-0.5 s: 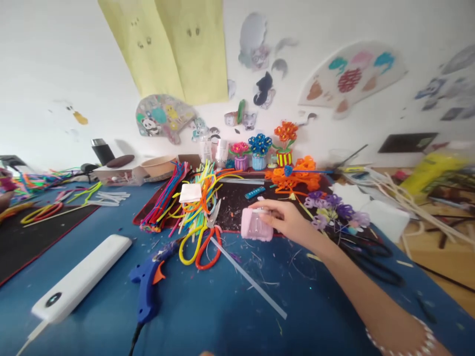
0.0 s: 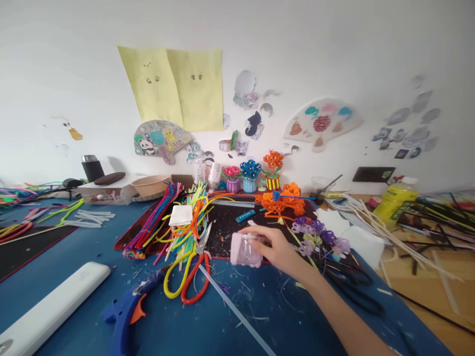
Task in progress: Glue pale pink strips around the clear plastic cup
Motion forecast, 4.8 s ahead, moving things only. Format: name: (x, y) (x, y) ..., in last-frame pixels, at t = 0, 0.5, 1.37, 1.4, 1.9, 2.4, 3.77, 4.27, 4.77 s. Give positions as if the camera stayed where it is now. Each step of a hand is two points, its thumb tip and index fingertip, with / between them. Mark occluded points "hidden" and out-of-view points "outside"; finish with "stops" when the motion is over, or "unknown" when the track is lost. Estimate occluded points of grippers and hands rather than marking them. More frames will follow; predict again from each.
blue hot glue gun: (128, 310) (128, 310) (125, 313) (124, 313) (110, 312) (115, 304) hidden (135, 306) (144, 288)

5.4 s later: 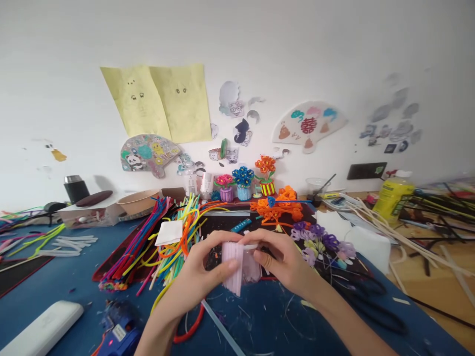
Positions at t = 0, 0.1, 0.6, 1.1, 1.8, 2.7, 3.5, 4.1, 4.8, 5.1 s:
clear plastic cup with pale pink strips: (240, 265) (241, 264) (244, 261) (246, 260) (246, 261) (246, 265) (242, 255) (246, 257) (250, 261) (250, 259)
left hand: (239, 257)/(243, 239) (245, 268)/(244, 240) (251, 283)/(244, 233) (246, 281)/(241, 231) (245, 270)/(244, 232) (246, 257)/(246, 240) (248, 267)/(237, 229) (249, 260)/(242, 232) (238, 245)/(244, 235) (234, 243)/(241, 232)
right hand: (252, 251)/(240, 247) (252, 252)/(241, 246) (254, 247)/(241, 240) (255, 242)/(243, 237) (252, 246)/(242, 240) (251, 253)/(243, 247) (250, 246)/(238, 229) (248, 245)/(240, 235) (252, 233)/(244, 247) (255, 230)/(243, 246)

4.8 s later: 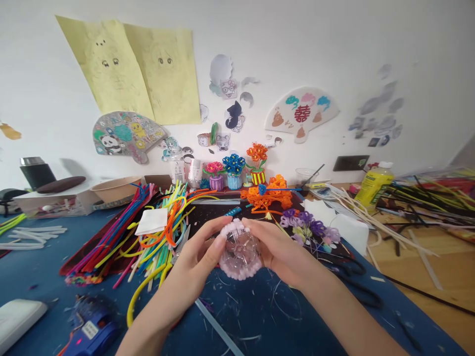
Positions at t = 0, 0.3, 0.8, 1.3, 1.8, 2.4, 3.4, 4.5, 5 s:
clear plastic cup with pale pink strips: (239, 250) (238, 248) (230, 246) (232, 243) (233, 233) (233, 236) stops
left hand: (226, 234)/(233, 223) (221, 231)/(229, 220) (207, 224)/(222, 218) (216, 241)/(220, 214) (225, 246)/(221, 210) (229, 254)/(224, 208) (230, 247)/(218, 206) (231, 246)/(217, 207) (236, 247)/(218, 208)
right hand: (241, 221)/(232, 236) (245, 218)/(232, 235) (245, 220)/(236, 242) (245, 221)/(231, 224) (236, 244)/(237, 212) (234, 250)/(234, 219) (236, 251)/(233, 219) (239, 254)/(230, 220) (235, 253)/(230, 222)

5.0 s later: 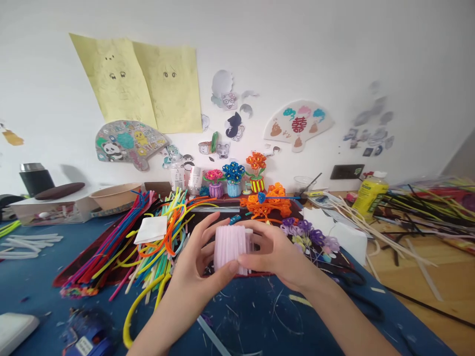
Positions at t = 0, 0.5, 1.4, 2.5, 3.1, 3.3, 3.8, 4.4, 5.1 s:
clear plastic cup with pale pink strips: (234, 249) (232, 250) (234, 251) (233, 266) (233, 263) (234, 264) (233, 258) (236, 254) (237, 254)
left hand: (238, 257)/(220, 217) (237, 256)/(220, 219) (237, 257)/(223, 222) (233, 258)/(223, 224) (231, 246)/(221, 224) (233, 246)/(220, 226) (220, 242)/(217, 235) (220, 254)/(224, 249) (225, 257)/(230, 259)
right hand: (238, 262)/(232, 231) (238, 259)/(232, 231) (241, 247)/(229, 236) (240, 263)/(239, 268) (239, 262)/(231, 248) (240, 266)/(230, 250) (231, 280)/(224, 224) (238, 269)/(226, 227) (238, 268)/(226, 226)

